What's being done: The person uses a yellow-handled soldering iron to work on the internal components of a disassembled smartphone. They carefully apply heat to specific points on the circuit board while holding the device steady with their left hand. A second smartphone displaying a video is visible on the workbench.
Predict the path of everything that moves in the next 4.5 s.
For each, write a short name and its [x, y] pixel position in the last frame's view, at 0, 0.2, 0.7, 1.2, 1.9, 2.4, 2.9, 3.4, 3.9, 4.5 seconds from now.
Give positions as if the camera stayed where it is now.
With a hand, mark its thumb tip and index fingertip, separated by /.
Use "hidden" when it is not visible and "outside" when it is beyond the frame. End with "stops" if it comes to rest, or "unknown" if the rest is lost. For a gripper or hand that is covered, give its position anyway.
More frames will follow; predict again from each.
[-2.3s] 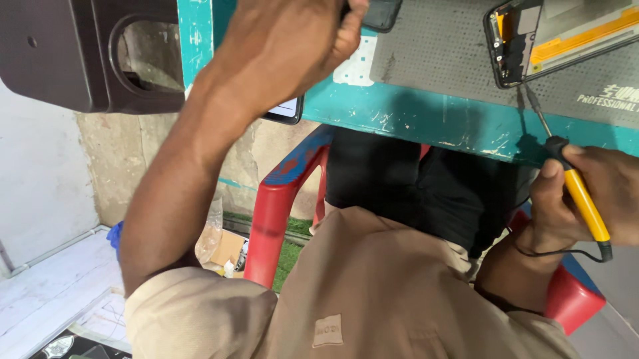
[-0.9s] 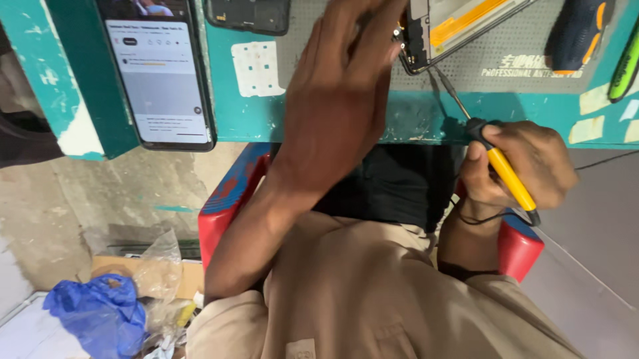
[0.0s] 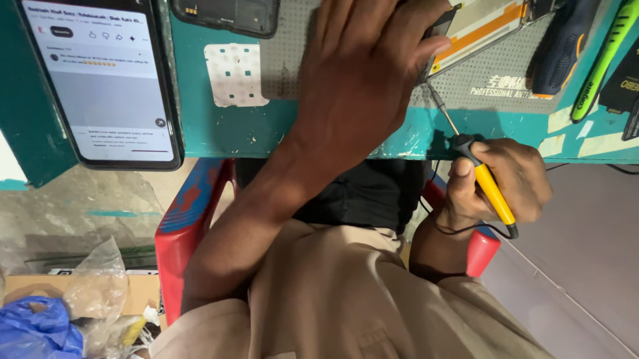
yellow-handled soldering iron: [476, 163] [474, 163] [476, 165] [477, 163] [478, 163] [477, 162] [477, 163] [479, 163] [499, 158] [526, 98]
left hand: [441, 43]/[439, 4] [433, 47]/outside [436, 34]/outside [433, 39]/outside [431, 36]/outside [432, 36]/outside [432, 36]/outside [426, 43]/outside [421, 57]/[437, 3] [431, 47]/[428, 8]
right hand: [458, 153]/[478, 142] [456, 153]/[478, 142] [459, 155]/[480, 143] [459, 152]/[481, 141] [460, 155]/[483, 142] [459, 152]/[481, 141] [460, 157]/[483, 141] [460, 153]/[482, 140] [475, 139]/[501, 128] [504, 94]/[518, 76]

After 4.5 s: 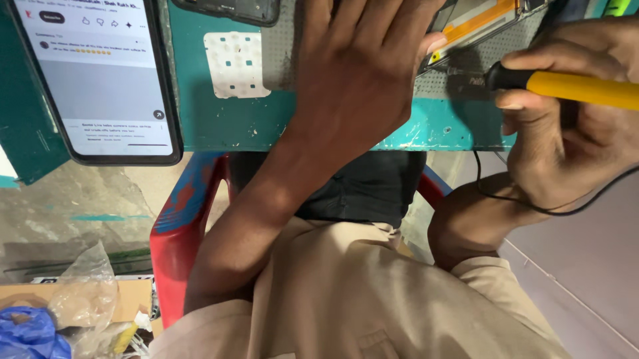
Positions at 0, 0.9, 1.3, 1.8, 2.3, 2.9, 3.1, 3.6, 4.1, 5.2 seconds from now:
yellow-handled soldering iron: [534, 82] [520, 34] [500, 40] [522, 39] [556, 104] [535, 144] [532, 145] [531, 144] [533, 141] [541, 139]
left hand: [440, 31]/outside [446, 28]/outside [427, 37]/outside [446, 30]/outside [450, 29]/outside [447, 25]/outside [448, 25]/outside [445, 33]/outside [440, 34]/outside [431, 45]/outside
right hand: [512, 78]/[525, 60] [518, 36]/[500, 30] [507, 51]/[485, 70] [530, 27]/[501, 57] [532, 96]/[533, 79] [514, 138]/[528, 122] [510, 139]/[524, 123] [511, 140]/[528, 124] [512, 137]/[527, 120] [516, 135]/[543, 115]

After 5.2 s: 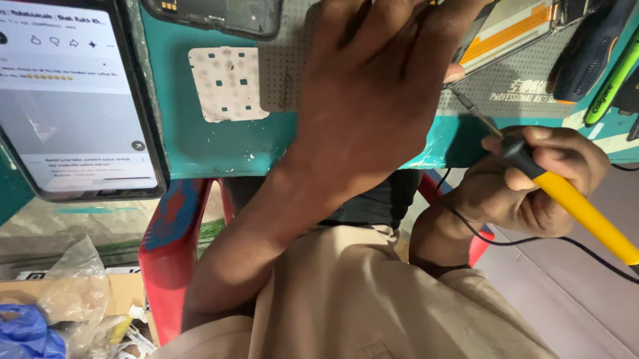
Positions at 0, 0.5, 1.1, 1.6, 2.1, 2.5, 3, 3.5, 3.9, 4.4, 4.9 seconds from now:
yellow-handled soldering iron: [543, 177] [534, 179] [530, 177] [526, 177] [530, 177] [533, 175] [535, 175] [536, 172] [536, 173] stops
left hand: [431, 77]/outside [432, 75]/outside [421, 61]/outside [415, 56]/outside [426, 57]/outside [424, 61]/outside [430, 59]/outside [432, 54]/outside [428, 54]/[447, 9] [398, 50]/outside [401, 50]/outside
right hand: [518, 174]/[546, 149] [509, 177]/[537, 152] [506, 175]/[529, 151] [505, 173]/[524, 150] [510, 169]/[524, 149] [509, 170]/[529, 150] [511, 175]/[527, 145] [510, 167]/[527, 144] [511, 175]/[515, 150] [520, 151]/[523, 144] [522, 160]/[530, 142]

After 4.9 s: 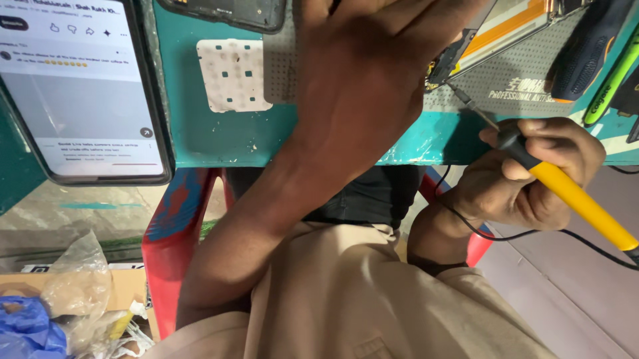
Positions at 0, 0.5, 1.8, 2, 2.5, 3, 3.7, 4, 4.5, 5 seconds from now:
yellow-handled soldering iron: [539, 170] [541, 169] [542, 168] [542, 168] [541, 175] [538, 173] [538, 173] [538, 173] [556, 164] [561, 162]
left hand: [408, 40]/outside [428, 38]/outside [432, 39]/[436, 8] [429, 36]/[439, 4] [432, 32]/outside [432, 35]/outside [429, 36]/[441, 0] [429, 38]/[441, 2] [430, 41]/[441, 4] [433, 39]/outside
right hand: [530, 154]/[539, 136] [530, 156]/[538, 137] [519, 163]/[534, 139] [519, 163]/[533, 139] [520, 171]/[539, 146] [514, 171]/[534, 144] [517, 163]/[534, 144] [514, 166]/[533, 145] [540, 161]/[555, 130] [541, 167]/[559, 127]

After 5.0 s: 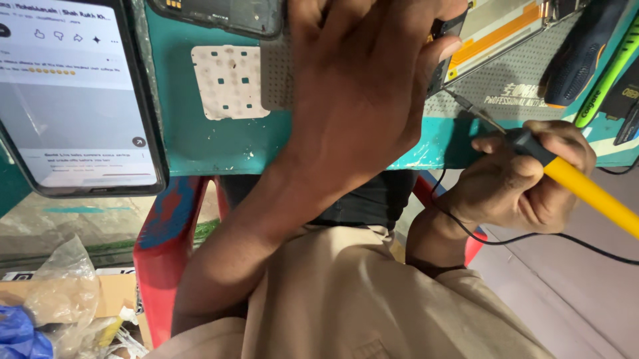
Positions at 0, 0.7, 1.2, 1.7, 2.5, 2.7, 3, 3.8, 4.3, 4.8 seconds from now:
yellow-handled soldering iron: [552, 167] [521, 177] [492, 195] [488, 199] [487, 197] [489, 196] [487, 190] [485, 181] [484, 174] [492, 169]
left hand: [434, 47]/[440, 4] [419, 37]/[422, 3] [424, 37]/outside [413, 37]/[422, 3] [415, 47]/[415, 9] [404, 48]/[413, 7] [403, 46]/[413, 9] [415, 39]/[418, 12] [428, 40]/outside [413, 42]/outside
right hand: [534, 171]/[550, 134] [511, 178]/[556, 187] [493, 199]/[521, 210] [489, 211]/[517, 215] [494, 206]/[521, 211] [497, 208]/[522, 213] [495, 203]/[520, 205] [490, 192]/[516, 199] [493, 183]/[512, 188] [503, 176]/[522, 182]

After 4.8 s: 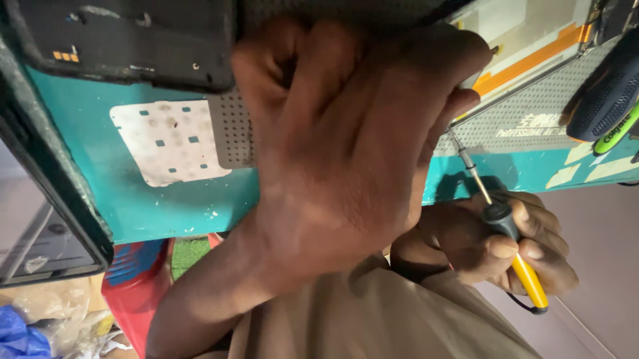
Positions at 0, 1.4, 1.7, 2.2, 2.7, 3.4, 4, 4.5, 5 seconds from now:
yellow-handled soldering iron: [503, 225] [491, 220] [493, 220] [507, 219] [506, 218] [504, 217] [499, 216] [499, 215] [494, 217]
left hand: [428, 117]/[443, 62] [430, 127]/[438, 64] [430, 124]/[440, 60] [436, 127]/[446, 61] [438, 126]/[450, 60] [435, 130]/[450, 67] [437, 129]/[446, 67] [436, 129]/[450, 58] [436, 123]/[451, 53]
right hand: [518, 245]/[536, 241] [504, 244]/[521, 242] [505, 243]/[520, 238] [523, 240]/[536, 236] [523, 238]/[536, 236] [523, 237]/[538, 235] [518, 240]/[531, 237] [517, 238]/[530, 232] [506, 244]/[524, 235]

